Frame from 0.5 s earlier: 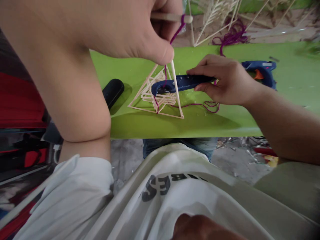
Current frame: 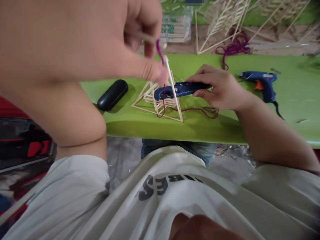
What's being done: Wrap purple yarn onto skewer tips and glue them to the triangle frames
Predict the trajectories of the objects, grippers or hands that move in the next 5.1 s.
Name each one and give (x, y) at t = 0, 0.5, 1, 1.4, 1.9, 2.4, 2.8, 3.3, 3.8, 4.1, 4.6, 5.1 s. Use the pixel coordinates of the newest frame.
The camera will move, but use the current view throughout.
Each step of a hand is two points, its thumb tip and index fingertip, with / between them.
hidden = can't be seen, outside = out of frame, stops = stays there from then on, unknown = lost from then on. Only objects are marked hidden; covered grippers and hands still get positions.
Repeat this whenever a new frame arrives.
wooden skewer pyramid frame: (161, 93) (161, 93) (161, 93) (161, 93) (161, 93) (161, 93) (161, 93) (161, 93) (161, 93) (174, 92) (171, 95) (171, 95)
blue cutting pliers: (179, 89) (177, 86) (175, 88) (175, 86) (176, 87) (174, 91) (174, 91) (175, 93) (180, 92) (185, 89) (184, 93) (182, 95)
skewer with purple yarn tied at its tip: hidden (145, 109) (146, 108) (149, 106) (150, 106) (149, 107) (150, 106) (150, 109) (148, 115) stops
long purple yarn strand: hidden (200, 109) (202, 109) (204, 110) (209, 112) (209, 115) (209, 114) (211, 114) (208, 113) stops
right hand: (193, 94)/(183, 83) (192, 90)/(183, 78) (191, 94)/(180, 78) (187, 101)/(179, 73) (188, 102)/(182, 75) (186, 106)/(179, 80) (188, 109)/(184, 77) (189, 108)/(186, 77) (193, 112)/(196, 76) (195, 112)/(202, 70) (194, 114)/(198, 75) (193, 112)/(194, 79)

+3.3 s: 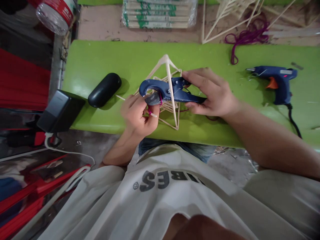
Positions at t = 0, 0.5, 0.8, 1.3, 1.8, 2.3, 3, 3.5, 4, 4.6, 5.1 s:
wooden skewer pyramid frame: (161, 93) (161, 93) (168, 90) (163, 86) stops
blue cutting pliers: (171, 91) (177, 90) (182, 86) (181, 91) (179, 93) (178, 94) (180, 91) (186, 98) (185, 97) (183, 94) (182, 91)
skewer with purple yarn tied at its tip: (141, 109) (139, 115) (141, 114) (140, 114) (141, 113) (142, 111) (144, 111) (144, 112) (150, 111) (152, 107) (153, 112)
left hand: (155, 104)/(155, 107) (149, 107)/(147, 112) (152, 106)/(150, 111) (150, 104)/(148, 111) (151, 102)/(147, 109) (155, 100)/(149, 107) (158, 99)/(154, 105) (158, 100)/(157, 105) (164, 101)/(162, 105) (164, 106)/(164, 99) (172, 115)/(163, 86)
right hand: (186, 107)/(183, 72) (191, 113)/(195, 71) (193, 112)/(203, 64) (192, 115)/(198, 69) (190, 112)/(192, 75) (189, 108)/(188, 76) (189, 112)/(192, 75) (197, 89)/(182, 79) (192, 92)/(184, 84) (190, 93)/(182, 82) (193, 92)/(185, 80)

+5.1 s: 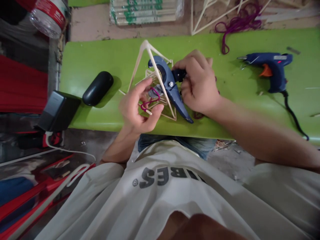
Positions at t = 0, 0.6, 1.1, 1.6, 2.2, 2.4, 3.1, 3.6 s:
blue cutting pliers: (171, 85) (165, 87) (170, 85) (172, 80) (178, 80) (210, 46) (214, 46) (205, 61)
skewer with purple yarn tied at its tip: (142, 107) (140, 108) (142, 105) (144, 106) (148, 109) (148, 114) (136, 88) (117, 48)
long purple yarn strand: (198, 115) (212, 84) (214, 79) (171, 101) (199, 113) (199, 109) (191, 104) (191, 104)
left hand: (160, 109)/(150, 80) (158, 97)/(153, 92) (159, 98)/(155, 101) (160, 101)/(155, 106) (160, 106)/(155, 111) (157, 110)/(154, 115) unknown
right hand: (182, 85)/(172, 73) (165, 120)/(163, 64) (169, 110)/(169, 59) (176, 101)/(173, 56) (186, 89)/(183, 54) (205, 79)/(217, 16) (207, 70)/(210, 32) (192, 76)/(201, 54)

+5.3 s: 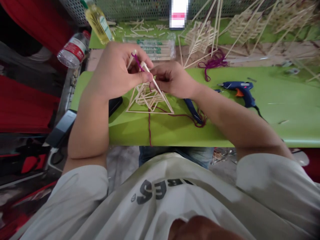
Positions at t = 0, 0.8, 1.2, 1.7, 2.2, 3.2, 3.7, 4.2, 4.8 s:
wooden skewer pyramid frame: (149, 92) (148, 91) (148, 91) (147, 93) (146, 92) (144, 87) (143, 86) (142, 80) (140, 82)
star-shaped stick lattice: (150, 97) (150, 97) (150, 97) (150, 97) (158, 84) (173, 62) (170, 70) stops
skewer with purple yarn tied at its tip: (131, 60) (132, 58) (132, 56) (134, 56) (135, 56) (126, 48) (125, 48) (119, 37) (106, 34)
left hand: (158, 85)/(149, 68) (144, 66)/(144, 62) (149, 70)/(143, 64) (147, 73)/(140, 65) (145, 64)/(140, 64) (145, 66)/(133, 57) (141, 60)/(135, 54) (132, 50)/(128, 45) (131, 40)/(130, 46)
right hand: (147, 87)/(150, 85) (144, 86)/(147, 90) (144, 86)/(147, 90) (160, 93)/(154, 82) unknown

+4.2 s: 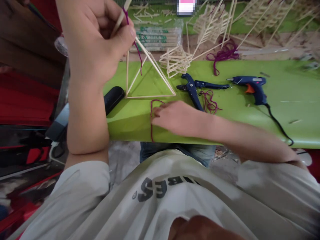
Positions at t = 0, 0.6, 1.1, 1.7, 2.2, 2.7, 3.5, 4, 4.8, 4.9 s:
wooden skewer pyramid frame: (145, 72) (143, 73) (145, 62) stops
skewer with purple yarn tied at its tip: (121, 19) (105, 13) (142, 59) (172, 96) (168, 94) (169, 95) (166, 93) (167, 100) (168, 104) (168, 103)
long purple yarn strand: (204, 105) (188, 113) (190, 113) (191, 107) (188, 104) (188, 103) (184, 106) (183, 94) (185, 105) (186, 105)
left hand: (136, 35)/(131, 30) (135, 20)/(133, 30) unknown

